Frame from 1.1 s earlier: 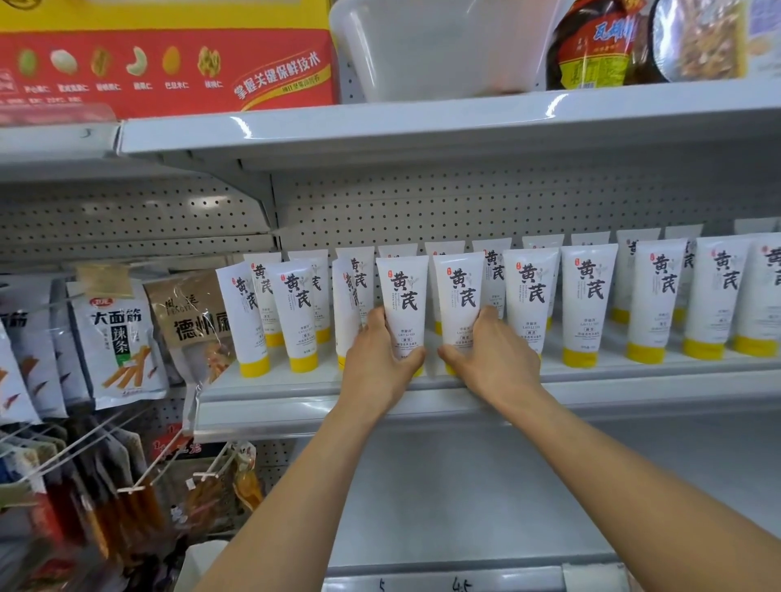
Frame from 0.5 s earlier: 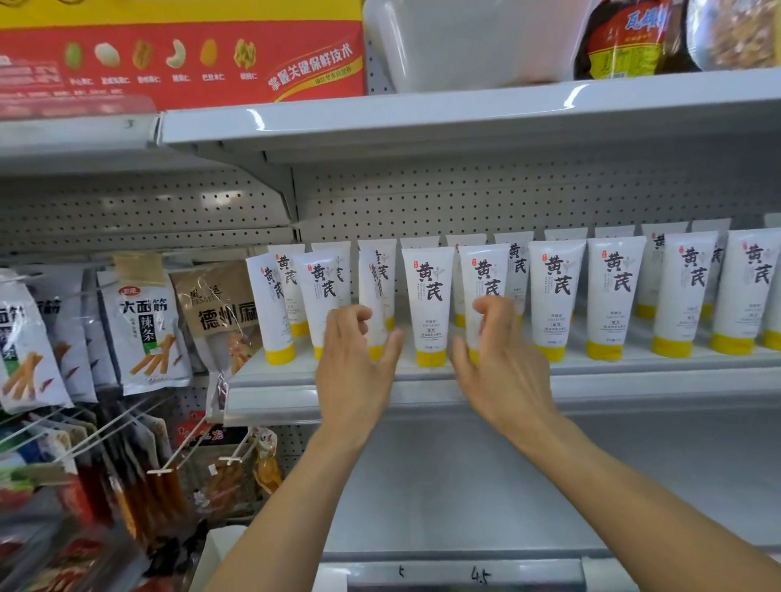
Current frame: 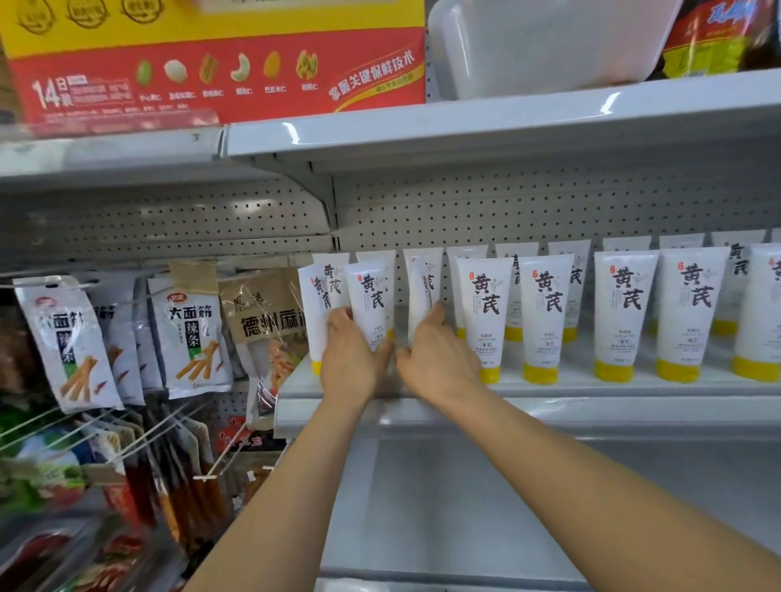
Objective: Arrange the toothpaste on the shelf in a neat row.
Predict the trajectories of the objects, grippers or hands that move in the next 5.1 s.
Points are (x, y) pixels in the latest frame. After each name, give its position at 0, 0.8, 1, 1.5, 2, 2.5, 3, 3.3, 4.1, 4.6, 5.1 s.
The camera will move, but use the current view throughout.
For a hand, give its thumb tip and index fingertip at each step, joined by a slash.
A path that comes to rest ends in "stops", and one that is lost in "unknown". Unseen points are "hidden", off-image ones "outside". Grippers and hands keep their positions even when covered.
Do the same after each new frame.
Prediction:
white tube with yellow cap: (371, 305) (364, 315) (363, 317) (369, 321) stops
white tube with yellow cap: (422, 299) (406, 311) (407, 312) (423, 313) (422, 315) (413, 312) (414, 311) (414, 319) (424, 315) stops
left hand: (390, 337)/(352, 316) (391, 352)/(359, 318) (391, 354)/(357, 316) (393, 358)/(359, 319) (344, 328)/(308, 321) (350, 352)/(323, 322) (340, 359)/(314, 327) (337, 349)/(304, 334) (383, 374)/(351, 341) (482, 359)/(466, 345) (501, 351)/(464, 334)
right hand: (405, 340)/(444, 298) (391, 346)/(429, 320) (394, 345)/(430, 329) (412, 346)/(443, 331) (414, 355)/(445, 330) (379, 347)/(392, 335) (387, 351)/(398, 345) (407, 352)/(446, 338) (418, 359)/(446, 343) (539, 349)/(566, 335) (531, 351)/(562, 341)

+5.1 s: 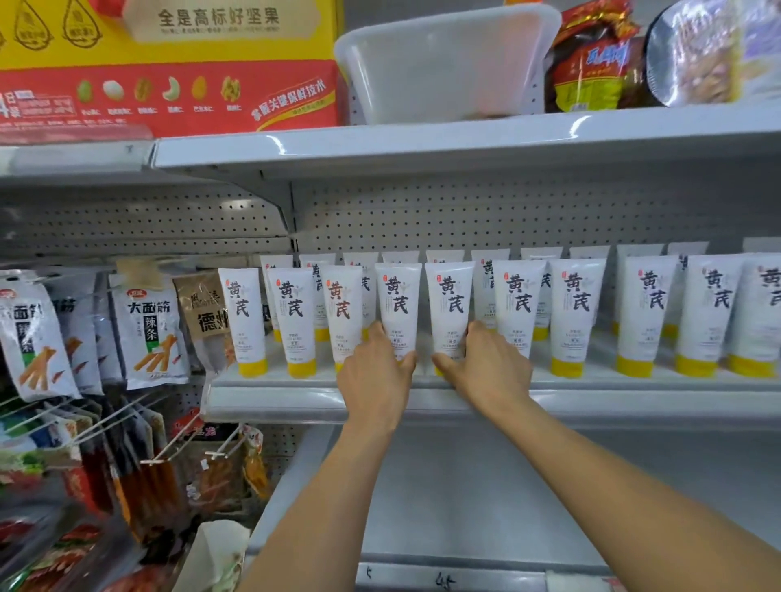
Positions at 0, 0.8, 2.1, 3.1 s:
white tube with yellow cap: (708, 315) (708, 315) (708, 315) (692, 312)
left hand: (413, 347)/(383, 331) (474, 344)/(456, 332) (629, 353)/(591, 327) (658, 349)/(617, 343)
right hand: (438, 348)/(468, 339) (519, 347)/(527, 335) (646, 351)/(643, 334) (704, 352)/(713, 349)

